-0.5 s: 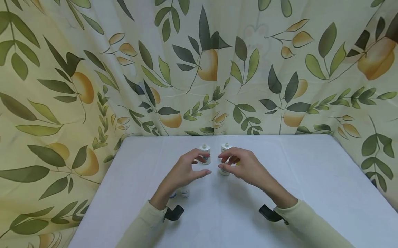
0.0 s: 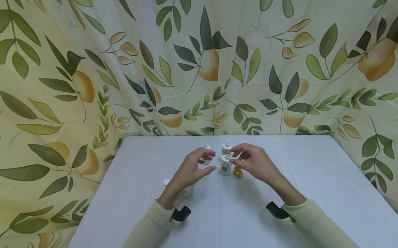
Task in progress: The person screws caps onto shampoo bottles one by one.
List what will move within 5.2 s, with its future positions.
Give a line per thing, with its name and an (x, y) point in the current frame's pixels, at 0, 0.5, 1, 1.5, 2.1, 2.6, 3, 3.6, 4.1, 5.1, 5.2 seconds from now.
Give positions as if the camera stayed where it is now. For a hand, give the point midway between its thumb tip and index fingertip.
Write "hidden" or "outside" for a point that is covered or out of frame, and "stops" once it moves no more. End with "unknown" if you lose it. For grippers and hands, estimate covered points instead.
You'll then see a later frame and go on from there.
white shampoo bottle with blue label: (225, 165) (225, 165) (225, 165) (226, 165) (225, 165) (225, 165) (225, 165) (225, 165) (225, 164) (217, 157) (217, 156)
yellow oval cap: (238, 173) (238, 173) (238, 173) (237, 171) (237, 171) (236, 171) (236, 171) (238, 167) (240, 164) (237, 154) (236, 154)
left hand: (222, 161) (228, 158) (230, 159) (233, 160) (233, 161) (233, 162) (232, 166) (232, 168) (232, 168) (226, 161) (226, 160)
right hand: (238, 157) (242, 160) (242, 167) (245, 170) (244, 171) (243, 173) (244, 172) (245, 168) (246, 165) (243, 155) (243, 155)

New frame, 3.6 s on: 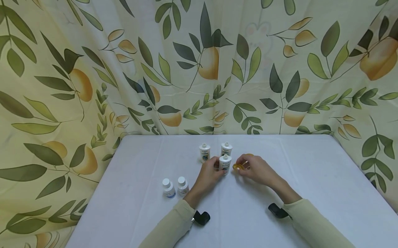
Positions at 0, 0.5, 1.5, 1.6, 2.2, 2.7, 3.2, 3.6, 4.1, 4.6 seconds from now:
white shampoo bottle with blue label: (225, 165) (225, 164) (217, 156) (217, 156) (218, 159) (218, 160) (217, 159) (218, 159) stops
yellow oval cap: (238, 167) (240, 164) (237, 154) (236, 154) (234, 153) (232, 148) (227, 143) (223, 144) stops
left hand: (232, 167) (232, 168) (226, 160) (226, 160) (226, 163) (226, 164) (224, 164) (225, 163) stops
right hand: (245, 168) (246, 165) (243, 154) (243, 154) (240, 153) (236, 148) (233, 144) (229, 145) stops

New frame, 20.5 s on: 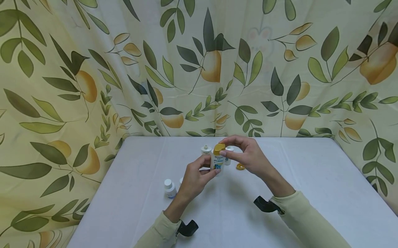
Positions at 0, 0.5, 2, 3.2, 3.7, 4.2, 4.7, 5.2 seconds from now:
white shampoo bottle with blue label: (218, 161) (218, 161) (216, 161) (208, 172) (204, 178) (202, 182) (201, 185) (200, 187)
yellow oval cap: (219, 149) (219, 149) (218, 148) (209, 161) (204, 168) (202, 171) (201, 175) (200, 176)
right hand: (228, 149) (228, 149) (223, 149) (214, 161) (209, 168) (208, 171) (207, 174) (206, 176)

